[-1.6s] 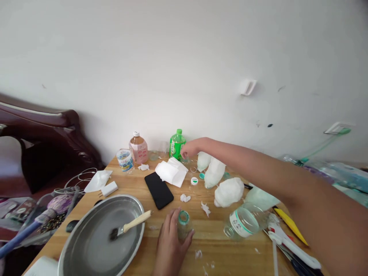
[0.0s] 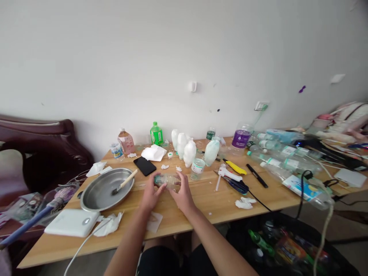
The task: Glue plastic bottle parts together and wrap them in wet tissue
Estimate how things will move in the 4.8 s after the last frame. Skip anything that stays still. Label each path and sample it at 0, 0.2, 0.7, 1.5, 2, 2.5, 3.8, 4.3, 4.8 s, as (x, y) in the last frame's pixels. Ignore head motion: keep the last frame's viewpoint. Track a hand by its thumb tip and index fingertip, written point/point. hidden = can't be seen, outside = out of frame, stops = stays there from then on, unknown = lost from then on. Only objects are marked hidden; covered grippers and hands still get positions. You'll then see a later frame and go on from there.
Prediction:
left hand: (164, 183)/(160, 175) (164, 182)/(160, 174) (169, 187)/(166, 179) (167, 186)/(166, 177) (163, 180)/(160, 172) (173, 192)/(167, 175) (170, 191)/(169, 176) (169, 186)/(162, 171) (161, 178)/(161, 172)
right hand: (169, 186)/(175, 172) (172, 184)/(171, 179) (165, 194)/(164, 192) (171, 184)/(166, 187) (171, 182)/(169, 183) (170, 184)/(168, 186) (168, 188)/(168, 180) (176, 179)/(174, 181) (174, 181)/(174, 180)

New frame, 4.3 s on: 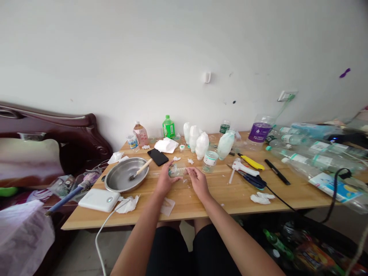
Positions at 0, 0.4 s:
left hand: (181, 176)/(174, 161) (174, 166)/(173, 161)

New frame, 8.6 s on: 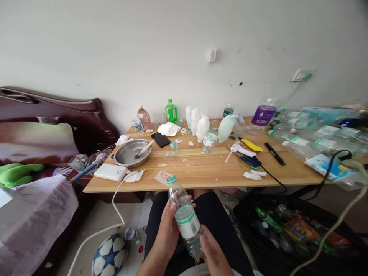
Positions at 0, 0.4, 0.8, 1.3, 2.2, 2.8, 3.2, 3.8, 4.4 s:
clear water bottle with green cap and label: (186, 217) (185, 216) (186, 217) (171, 194) (180, 172) (180, 173) (182, 168) stops
yellow utility knife: (251, 145) (251, 145) (251, 145) (251, 145) (251, 145) (258, 155) (264, 164) (205, 190) (209, 190)
left hand: (174, 200)/(182, 192) (173, 201)/(181, 193) (179, 205)/(182, 194) (177, 200)/(168, 177) (183, 176)/(180, 166) (182, 180)/(182, 162) (187, 175)/(186, 159) stops

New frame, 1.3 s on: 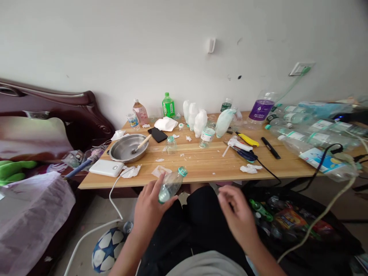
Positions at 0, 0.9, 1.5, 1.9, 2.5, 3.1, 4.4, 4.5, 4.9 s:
clear water bottle with green cap and label: (168, 189) (178, 167) (178, 168) (179, 163) (180, 165) (178, 164) (179, 170) stops
yellow utility knife: (248, 139) (248, 139) (254, 149) (260, 158) (202, 184) (206, 184) (198, 179) stops
left hand: (174, 195)/(165, 173) (180, 171)/(177, 161) (180, 175)/(179, 158) (184, 170)/(183, 154) (188, 168)/(182, 155) (185, 168)/(183, 155) (188, 172)/(184, 158) (187, 173)/(184, 159) (188, 177)/(186, 163)
right hand: (221, 199)/(220, 193) (231, 157)/(227, 157) unknown

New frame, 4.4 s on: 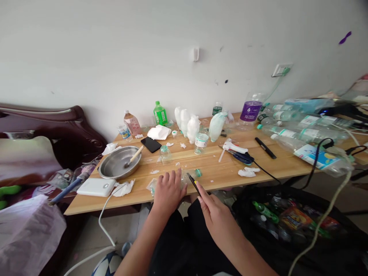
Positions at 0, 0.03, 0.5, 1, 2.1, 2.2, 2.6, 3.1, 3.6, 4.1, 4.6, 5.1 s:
left hand: (184, 184)/(180, 169) (184, 184)/(180, 169) (186, 189)/(182, 173) stops
right hand: (202, 200)/(197, 183) (202, 200)/(197, 183) (203, 202)/(198, 185) (204, 207)/(199, 188) (203, 210)/(197, 191) (203, 210)/(196, 191) (203, 207)/(196, 187) (202, 204)/(196, 185) (203, 203)/(197, 185) (204, 203)/(196, 187) (203, 208)/(196, 189) (203, 208)/(195, 189)

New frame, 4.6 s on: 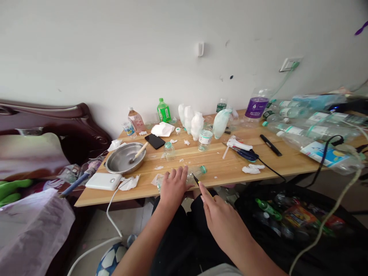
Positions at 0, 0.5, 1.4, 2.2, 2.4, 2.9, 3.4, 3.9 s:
clear water bottle with green cap and label: (179, 177) (179, 176) (180, 173) (180, 174) (180, 174) (179, 171) (178, 168) (178, 167)
left hand: (190, 184)/(186, 167) (191, 185)/(185, 166) (190, 181)/(184, 164) (186, 179)/(182, 168) (186, 179)/(182, 167) (186, 176)/(182, 164) (185, 173)/(181, 162) (185, 173)/(182, 162)

